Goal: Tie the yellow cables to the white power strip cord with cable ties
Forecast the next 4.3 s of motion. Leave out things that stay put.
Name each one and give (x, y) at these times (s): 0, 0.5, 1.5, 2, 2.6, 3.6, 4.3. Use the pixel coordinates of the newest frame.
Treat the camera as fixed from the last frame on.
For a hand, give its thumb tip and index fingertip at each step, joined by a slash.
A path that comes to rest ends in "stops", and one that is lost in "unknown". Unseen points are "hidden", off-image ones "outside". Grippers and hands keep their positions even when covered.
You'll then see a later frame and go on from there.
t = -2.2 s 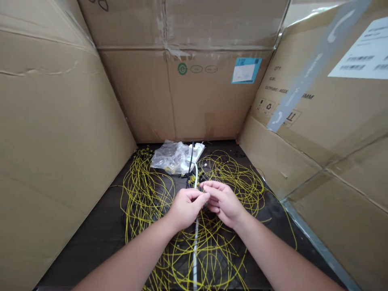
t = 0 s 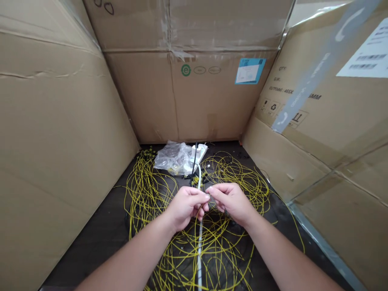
thin yellow cable: (202, 202) (212, 212) (194, 223) (191, 221) (200, 199) (205, 206) (204, 204)
small black connector: hidden hidden hidden (177, 175) (209, 192) (211, 195) (212, 193)
left hand: (211, 196)/(209, 204) (212, 208)/(214, 213) (193, 220)/(197, 228) (188, 220)/(194, 225) (207, 191)/(208, 200) (213, 200)/(211, 209) (212, 198)/(210, 207)
right hand: (209, 189)/(209, 198) (216, 178)/(210, 180) (180, 177)/(181, 181) (178, 176)/(181, 177) (211, 190)/(207, 192) (212, 191)/(209, 195) (214, 189)/(214, 196)

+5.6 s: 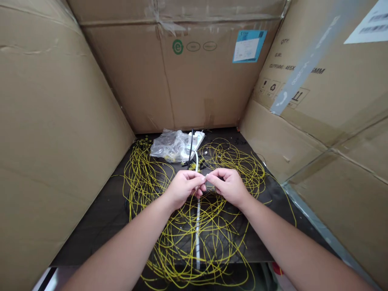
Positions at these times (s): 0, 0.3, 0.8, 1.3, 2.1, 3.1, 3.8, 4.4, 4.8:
thin yellow cable: (201, 185) (200, 185) (196, 175) (197, 175) (200, 176) (201, 179) stops
small black connector: (206, 179) (205, 179) (205, 172) (209, 171) (208, 171) (207, 173) (206, 172) (206, 173) (203, 176)
left hand: (207, 179)/(207, 185) (207, 178)/(204, 185) (201, 173)/(196, 177) (200, 171)/(197, 177) (203, 176)/(200, 180) (205, 178)/(203, 180) (203, 177)/(205, 178) (203, 179)/(201, 180) (203, 177)/(201, 180)
right hand: (207, 177)/(208, 181) (206, 177)/(205, 180) (208, 174)/(204, 166) (211, 167)/(210, 166) (213, 169)/(210, 165) (211, 170)/(207, 167) (210, 172)/(205, 167) (209, 172)/(206, 169) (206, 173)/(205, 177)

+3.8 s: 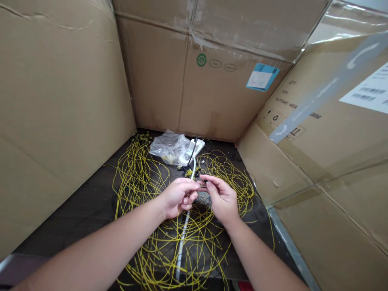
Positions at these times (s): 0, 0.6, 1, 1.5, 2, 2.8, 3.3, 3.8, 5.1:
right hand: (208, 183)/(204, 178) (207, 183)/(204, 179) (204, 183)/(201, 187) (204, 184)/(202, 186) (203, 184)/(201, 186) (203, 185)/(201, 188) (205, 183)/(201, 187) (210, 185)/(208, 175) (211, 182)/(209, 178)

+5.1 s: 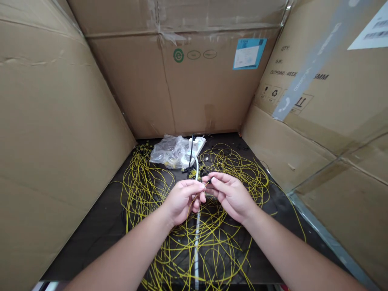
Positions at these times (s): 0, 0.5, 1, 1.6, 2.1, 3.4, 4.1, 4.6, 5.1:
right hand: (214, 179)/(211, 175) (213, 180)/(210, 177) (211, 181)/(208, 177) (209, 182)/(204, 177) (210, 182)/(207, 179) (209, 183)/(208, 181) stops

